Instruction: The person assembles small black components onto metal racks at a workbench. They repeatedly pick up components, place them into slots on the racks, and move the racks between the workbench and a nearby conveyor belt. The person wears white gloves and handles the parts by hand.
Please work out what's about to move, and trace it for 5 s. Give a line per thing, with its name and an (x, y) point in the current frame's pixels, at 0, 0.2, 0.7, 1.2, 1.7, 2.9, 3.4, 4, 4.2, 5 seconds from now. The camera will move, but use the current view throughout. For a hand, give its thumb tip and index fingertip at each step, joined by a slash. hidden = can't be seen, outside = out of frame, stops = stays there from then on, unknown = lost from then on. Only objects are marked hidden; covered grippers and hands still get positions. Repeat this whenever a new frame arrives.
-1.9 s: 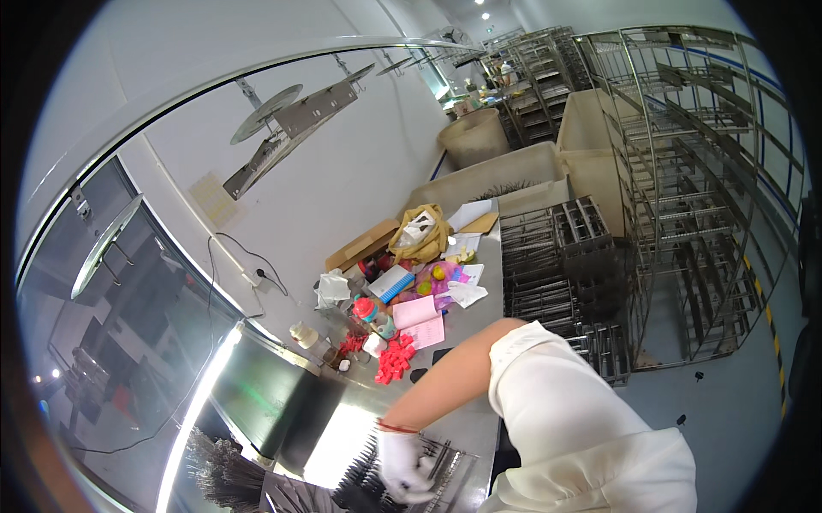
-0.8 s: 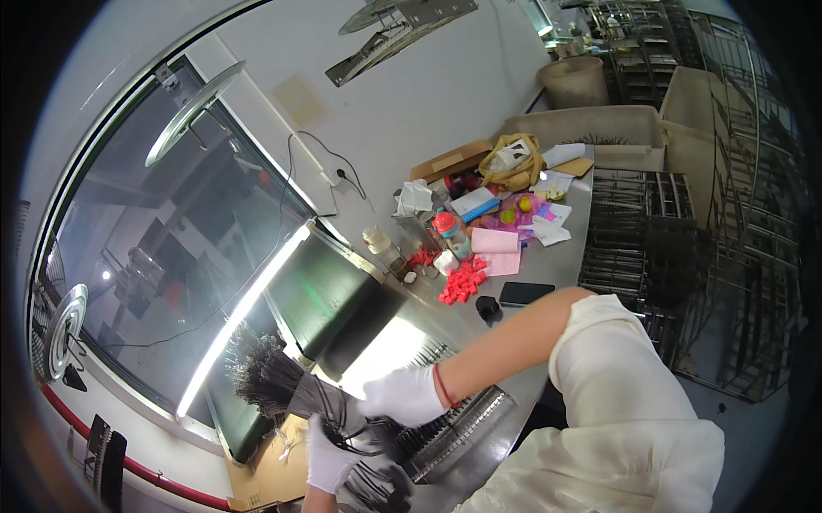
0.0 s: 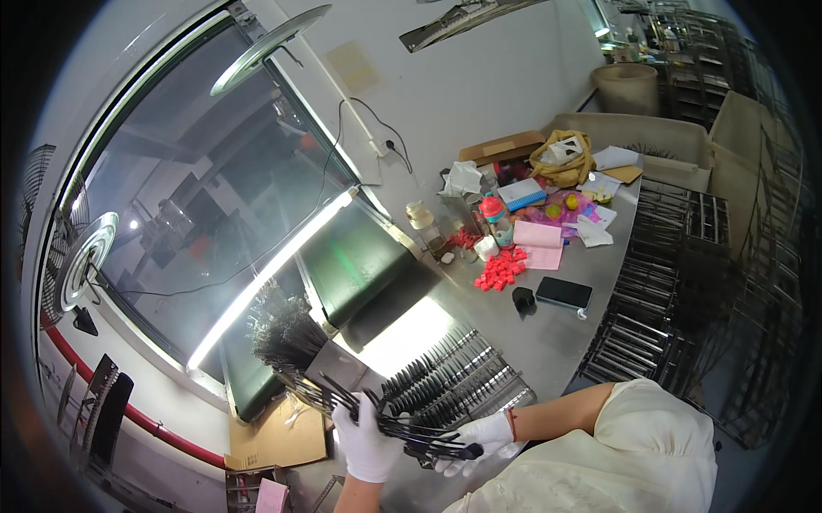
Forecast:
black spoked plastic lens wheel: (379, 421) (395, 424) (380, 419) (375, 417) (372, 416) (396, 388) (578, 93) hidden hidden hidden
stack of black lenses: hidden hidden hidden (432, 424) (432, 408) (421, 400) (465, 419) (460, 444) (463, 446) (437, 451)
left hand: (404, 419)/(373, 392) (408, 423)/(387, 381) (410, 421)/(356, 379) (381, 414)/(324, 387) (375, 410)/(331, 383) (386, 389)/(400, 371) (477, 311)/(501, 320) (486, 449)/(501, 446) (479, 456)/(492, 451) (433, 474)/(442, 468)
right hand: (440, 450)/(431, 459) (437, 451)/(431, 452) (445, 451)/(427, 441) (428, 435)/(419, 429) (429, 419)/(417, 413) (440, 403)/(431, 396) (459, 425)/(448, 413) (457, 458)/(437, 450) (466, 457)/(440, 438) (447, 464)/(426, 447)

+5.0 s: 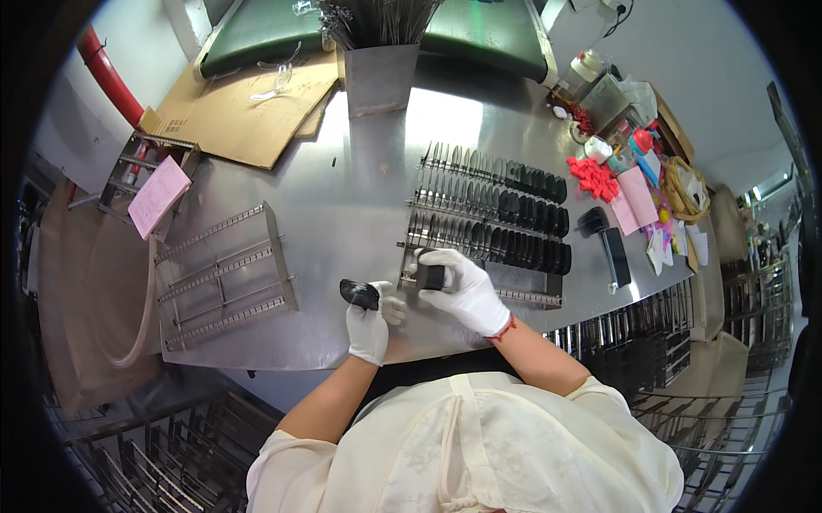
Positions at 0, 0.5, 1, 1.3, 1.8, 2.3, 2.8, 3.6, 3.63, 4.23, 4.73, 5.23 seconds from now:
metal rack filled with black lenses: (488, 226) (488, 226) (488, 226) (488, 226) (488, 226) (488, 226) (488, 226) (488, 226) (488, 226) (488, 226) (488, 226) (460, 231)
stack of black lenses: (430, 276) (433, 291) (491, 293) (504, 293) (479, 364) (514, 292) (537, 296) (557, 301) (555, 301) hidden hidden hidden
left hand: (380, 287)/(390, 286) (380, 275)/(389, 275) (342, 273)/(352, 273) (403, 305)/(411, 279) (477, 367)/(489, 364) (459, 311)/(462, 258) (453, 306)/(454, 247) (521, 337)/(547, 291) (523, 339)/(551, 296) (439, 273)/(440, 227) (318, 110)/(319, 107) (349, 3)/(343, 8)
right hand: (425, 299)/(424, 261) (424, 302)/(418, 278) (475, 316)/(476, 282) (488, 320)/(492, 281) (481, 391)/(472, 347) (504, 308)/(511, 283) (525, 319)/(527, 294) (548, 317)/(555, 286) (548, 317)/(555, 286) (530, 322)/(548, 288) (526, 324)/(538, 278) (533, 297)/(539, 284)

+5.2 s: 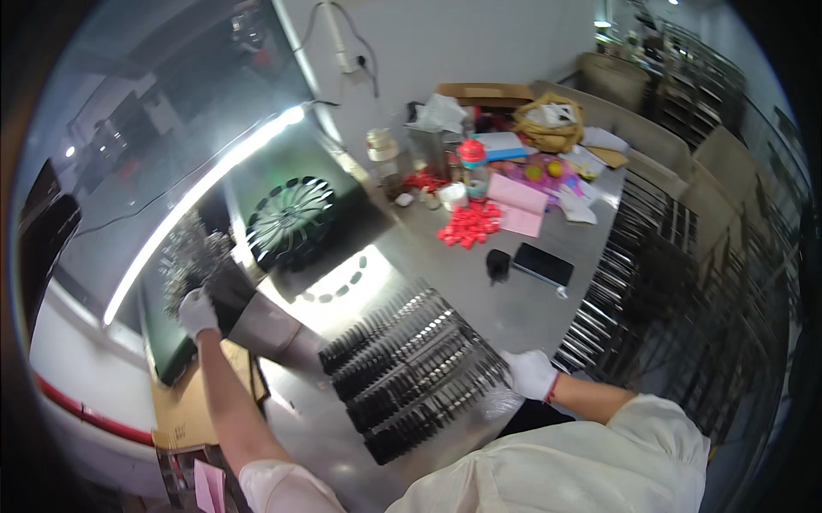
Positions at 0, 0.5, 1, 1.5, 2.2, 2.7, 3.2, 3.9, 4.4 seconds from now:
metal rack filled with black lenses: (414, 372) (409, 363) (427, 352) (427, 350) (406, 366) (415, 374) (406, 375) (406, 391) (401, 382)
thin metal rod: hidden (217, 469) (317, 468) (372, 440) (419, 408) (443, 419) (430, 422) hidden hidden
left hand: (204, 286)/(205, 289) (196, 482)/(196, 477) (267, 474)/(279, 471) (301, 456)/(312, 456) (345, 445)/(349, 433) (376, 459)/(382, 459) (378, 453)/(383, 457) (374, 464)/(370, 458) (371, 461)/(363, 453)
right hand: (504, 370)/(502, 356) (500, 360)/(504, 351) (516, 354)/(520, 347) (519, 344)/(522, 336) (498, 358)/(508, 352) (508, 372)/(510, 364) (486, 377)/(520, 382) (501, 234)/(499, 226) (507, 374)/(505, 366)

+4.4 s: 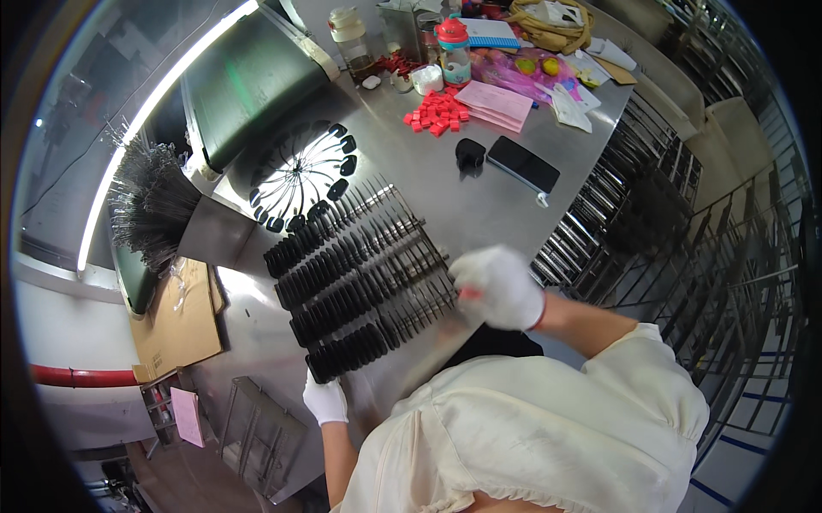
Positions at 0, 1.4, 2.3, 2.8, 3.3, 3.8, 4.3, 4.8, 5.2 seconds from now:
metal rack filled with black lenses: (360, 282) (356, 233) (242, 242) (53, 296) hidden hidden hidden hidden hidden
small red clip: (470, 294) (383, 266) (176, 319) hidden hidden hidden hidden hidden hidden
empty slotted metal rack: (262, 433) (262, 433) (262, 433) (262, 433) (262, 433) (257, 421) (273, 414) (286, 407) (256, 418)
clear plastic glasses frames: hidden hidden (153, 268) (153, 268) (153, 268) (153, 268) (153, 268) (153, 268) (146, 284)
left hand: (329, 372)/(321, 363) (330, 347)/(330, 350) (278, 449)/(318, 454) (269, 448)/(279, 418) (265, 453)/(270, 431) (259, 459)/(255, 442) (302, 445)/(288, 447) (323, 422)/(313, 419) (286, 426)/(269, 421)
right hand: (466, 287)/(465, 277) (375, 277)/(375, 263) (400, 349)/(379, 323) unknown

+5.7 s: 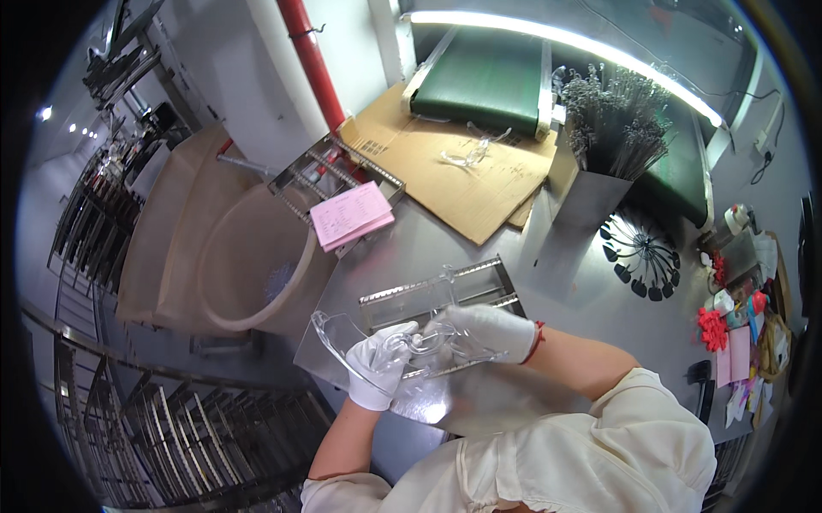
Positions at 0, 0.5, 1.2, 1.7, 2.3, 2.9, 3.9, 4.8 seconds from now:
clear plastic glasses frames: (417, 336) (379, 276) (363, 289) (373, 289) stops
clear plastic glasses frames: (470, 153) (470, 153) (470, 153) (470, 153) (442, 158) (386, 300) (384, 284) hidden
left hand: (415, 337)/(409, 322) (312, 349)/(319, 351) (308, 293)/(321, 297) (312, 251)/(335, 245) (346, 249)/(353, 238) (363, 303)/(365, 299) (329, 269)/(341, 280) (395, 277)/(392, 243)
right hand: (445, 312)/(432, 337) (382, 285)/(400, 294) (399, 284)/(408, 288) (388, 277)/(410, 293) (462, 155)/(459, 159) (413, 290)/(410, 294) (406, 270)/(416, 271) (544, 298)/(541, 300)

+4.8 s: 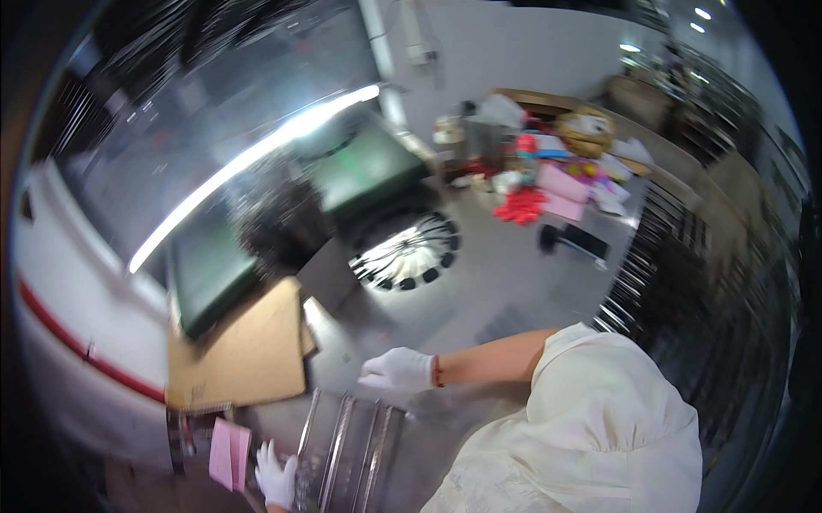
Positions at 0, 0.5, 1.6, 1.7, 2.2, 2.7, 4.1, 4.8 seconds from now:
small stack of black lenses: (550, 239) (550, 239) (550, 239) (550, 239) (550, 239) (550, 239) (536, 240) (500, 387)
empty slotted metal rack: hidden hidden (660, 205) (660, 205) (662, 212) (684, 241) (492, 331) (496, 323)
left hand: (293, 462)/(268, 445) (326, 378)/(309, 358) (588, 347)/(594, 336) (578, 349)/(587, 342) (597, 346)/(594, 336) (611, 321)/(617, 305) (476, 374)/(464, 360) (525, 394)/(537, 390)
right hand: (361, 382)/(367, 380) (552, 332)/(550, 336) (644, 246)/(650, 244) (651, 230)/(657, 226) (661, 234)/(662, 238) (721, 253)/(725, 251) (537, 253)/(532, 244) (502, 405)/(487, 399)

